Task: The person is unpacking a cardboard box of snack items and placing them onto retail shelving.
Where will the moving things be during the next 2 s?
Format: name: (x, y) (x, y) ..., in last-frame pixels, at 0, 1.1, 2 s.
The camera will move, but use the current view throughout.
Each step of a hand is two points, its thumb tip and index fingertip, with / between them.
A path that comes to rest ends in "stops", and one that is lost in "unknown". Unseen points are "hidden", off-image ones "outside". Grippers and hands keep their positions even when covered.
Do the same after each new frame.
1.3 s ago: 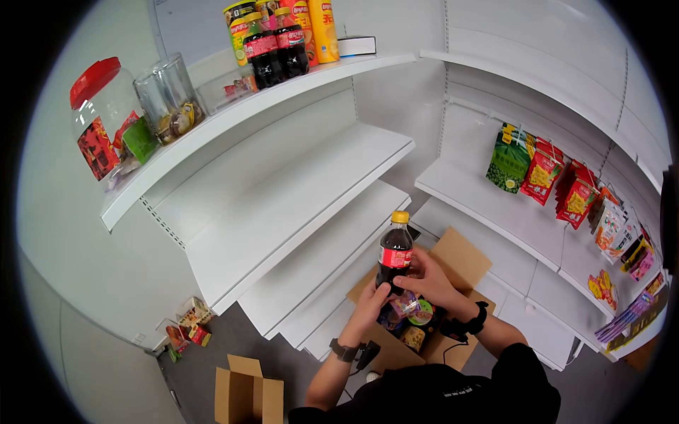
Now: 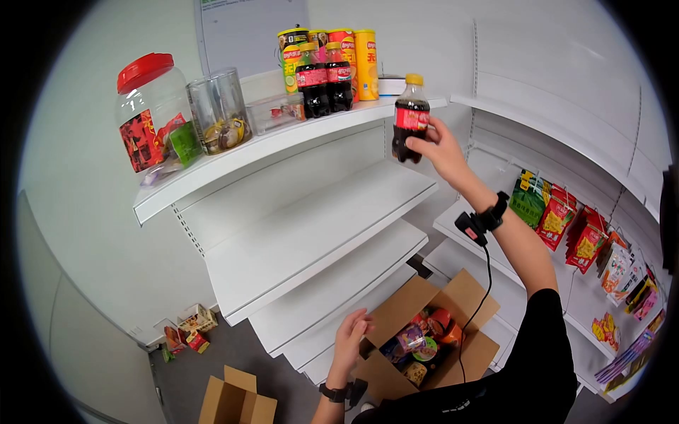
small cola bottle with yellow cap: (411, 120) (365, 76) (360, 76)
left hand: (364, 322)/(366, 310) (340, 336)/(341, 327) (343, 337)/(345, 329)
right hand: (410, 140)/(417, 117) (361, 90)/(372, 77) (358, 91)/(370, 86)

